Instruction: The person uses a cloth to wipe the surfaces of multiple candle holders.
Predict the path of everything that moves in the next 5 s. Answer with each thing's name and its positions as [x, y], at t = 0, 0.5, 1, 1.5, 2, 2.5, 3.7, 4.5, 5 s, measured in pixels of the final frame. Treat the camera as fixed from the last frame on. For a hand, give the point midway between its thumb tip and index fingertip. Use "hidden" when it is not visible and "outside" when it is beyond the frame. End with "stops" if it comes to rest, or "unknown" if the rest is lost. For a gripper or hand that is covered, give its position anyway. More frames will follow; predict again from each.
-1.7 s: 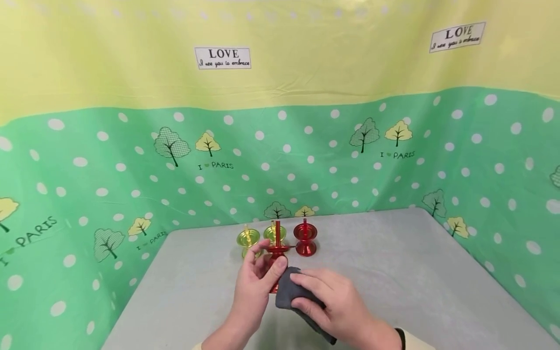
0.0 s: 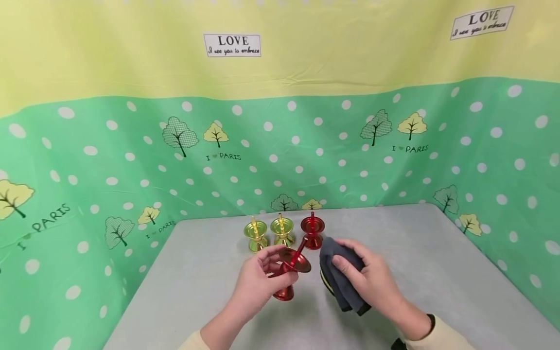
red metal candle holder: [290, 269] [289, 279] [264, 271] [225, 241] [230, 237] stops
dark gray cloth: [341, 276] [331, 268] [378, 295] [380, 290] stops
left hand: [289, 261] [291, 274] [259, 264] [214, 239] [220, 236] [218, 239] [248, 242] [256, 237] [255, 236]
right hand: [330, 253] [319, 260] [357, 281] [360, 275] stops

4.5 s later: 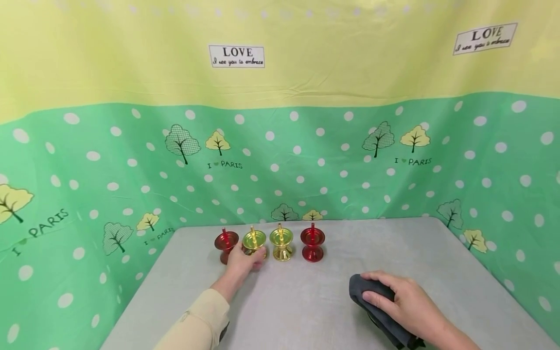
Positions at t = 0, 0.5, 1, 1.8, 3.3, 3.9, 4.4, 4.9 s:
gold metal candle holder: [255, 246] [255, 246] [254, 256] [268, 271] [295, 292] [280, 273] [299, 291] [306, 288]
dark gray cloth: [379, 305] [380, 305] [378, 305] [369, 302] [341, 291] [355, 286] [328, 293] [335, 290]
left hand: [255, 247] [254, 246] [251, 252] [273, 267] [308, 296] [281, 263] [302, 277] [304, 284]
right hand: [359, 288] [358, 289] [358, 287] [351, 271] [310, 295] [344, 261] [308, 290] [318, 290]

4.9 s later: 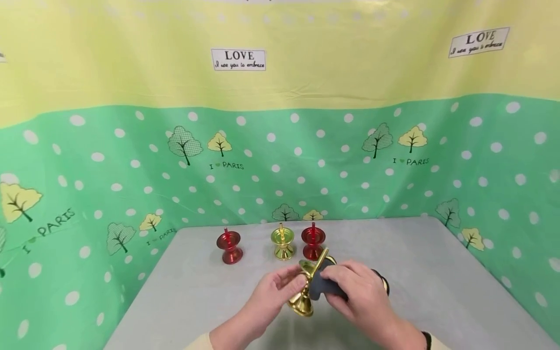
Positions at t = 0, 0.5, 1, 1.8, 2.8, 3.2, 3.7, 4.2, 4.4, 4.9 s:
gold metal candle holder: [307, 285] [306, 278] [307, 275] [308, 262] [308, 273] [306, 260] stops
dark gray cloth: [336, 285] [331, 281] [335, 282] [334, 273] [338, 280] [343, 275] [319, 284] [326, 278] stops
left hand: [306, 280] [311, 283] [309, 284] [309, 275] [305, 281] [298, 265] stops
right hand: [320, 285] [313, 278] [321, 271] [324, 261] [328, 270] [333, 251] [308, 264] [313, 259] stops

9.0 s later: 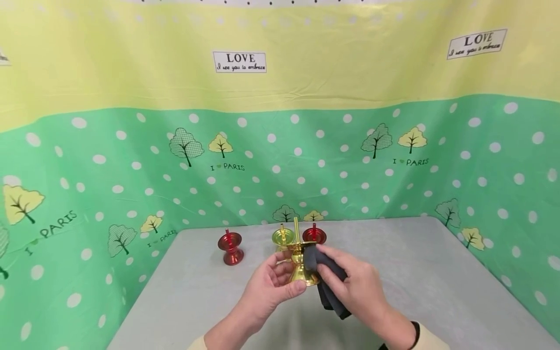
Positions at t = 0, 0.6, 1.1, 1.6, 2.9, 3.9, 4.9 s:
dark gray cloth: [326, 278] [325, 280] [319, 279] [325, 278] [312, 290] stops
left hand: [299, 267] [304, 270] [305, 272] [299, 270] [293, 263] [290, 262] [289, 260]
right hand: [314, 260] [313, 264] [310, 266] [314, 262] [302, 294] [299, 295] [297, 291]

